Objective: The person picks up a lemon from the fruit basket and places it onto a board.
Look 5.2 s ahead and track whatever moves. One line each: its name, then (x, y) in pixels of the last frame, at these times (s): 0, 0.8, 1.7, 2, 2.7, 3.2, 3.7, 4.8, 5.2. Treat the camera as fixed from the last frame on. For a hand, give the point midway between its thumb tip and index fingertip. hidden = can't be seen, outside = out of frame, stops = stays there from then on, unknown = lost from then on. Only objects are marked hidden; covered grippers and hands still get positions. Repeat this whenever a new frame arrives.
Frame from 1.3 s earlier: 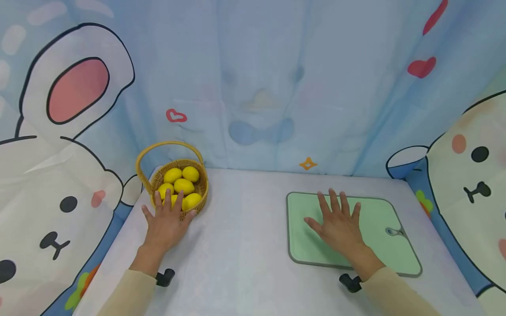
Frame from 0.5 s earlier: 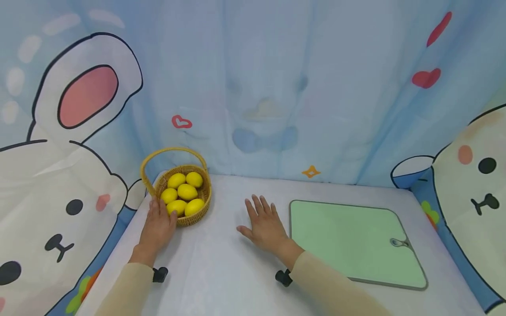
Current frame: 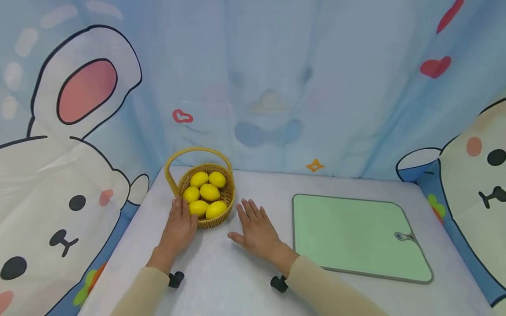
wicker basket with handle: (206, 195) (245, 210) stops
yellow lemon: (216, 210) (216, 210) (216, 210) (216, 210) (216, 210) (253, 227) (256, 225) (258, 223) (256, 221)
left hand: (206, 205) (244, 224) stops
right hand: (249, 217) (274, 239) (278, 242) (279, 242) (265, 219) (252, 221) (258, 216) (270, 221) (269, 221)

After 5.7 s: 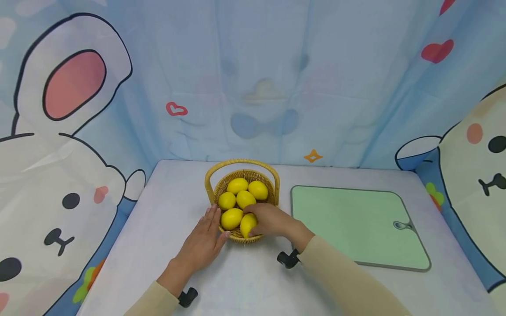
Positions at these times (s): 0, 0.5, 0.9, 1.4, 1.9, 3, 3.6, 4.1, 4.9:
yellow lemon: (248, 226) (247, 225) (248, 220) (248, 217) (246, 219) (246, 211) (256, 210) (282, 213) (315, 196)
right hand: (260, 222) (258, 222) (260, 218) (262, 213) (259, 212) (255, 209) (265, 207) (293, 209) (325, 192)

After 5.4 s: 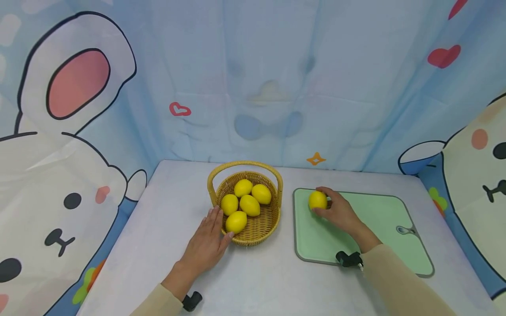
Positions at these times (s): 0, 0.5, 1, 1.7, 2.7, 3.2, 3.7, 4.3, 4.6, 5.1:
right hand: (327, 197) (327, 199) (327, 199) (328, 198) (326, 195) (320, 190) (283, 203) (251, 210) (251, 211) (246, 215)

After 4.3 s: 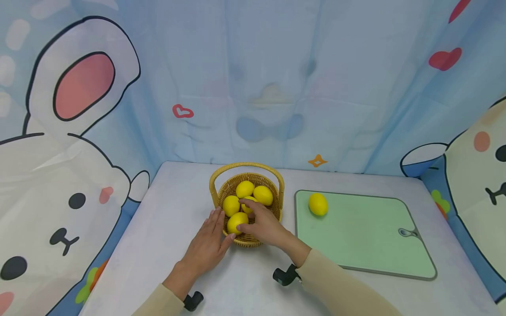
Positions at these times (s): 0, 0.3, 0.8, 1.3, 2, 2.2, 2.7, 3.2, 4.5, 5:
yellow lemon: (237, 223) (236, 223) (234, 222) (233, 220) (233, 221) (233, 221) (237, 216) (248, 209) (277, 207) (309, 197)
right hand: (253, 211) (252, 212) (247, 216) (247, 215) (245, 216) (244, 216) (248, 212) (259, 206) (288, 205) (321, 195)

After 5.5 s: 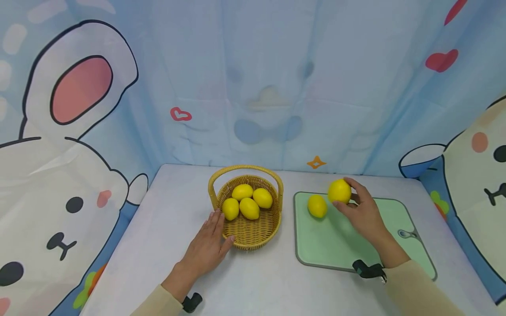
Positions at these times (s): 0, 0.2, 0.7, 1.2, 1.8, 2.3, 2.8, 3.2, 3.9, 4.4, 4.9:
yellow lemon: (339, 192) (343, 195) (344, 202) (343, 205) stops
right hand: (350, 188) (354, 190) (355, 196) (354, 200) (351, 201) (351, 200) (351, 200) (353, 198) (335, 188) (302, 198) (261, 205)

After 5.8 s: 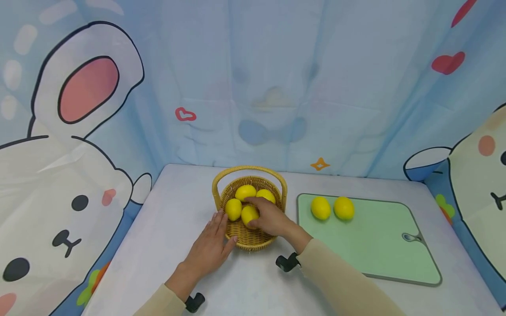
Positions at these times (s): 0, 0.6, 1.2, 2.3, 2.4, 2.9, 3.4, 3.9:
yellow lemon: (250, 216) (246, 225) (247, 216) (256, 213) (258, 214) (275, 212) (305, 202) (336, 198)
right hand: (260, 209) (257, 222) (259, 214) (269, 212) (270, 212) (287, 211) (316, 201) (346, 196)

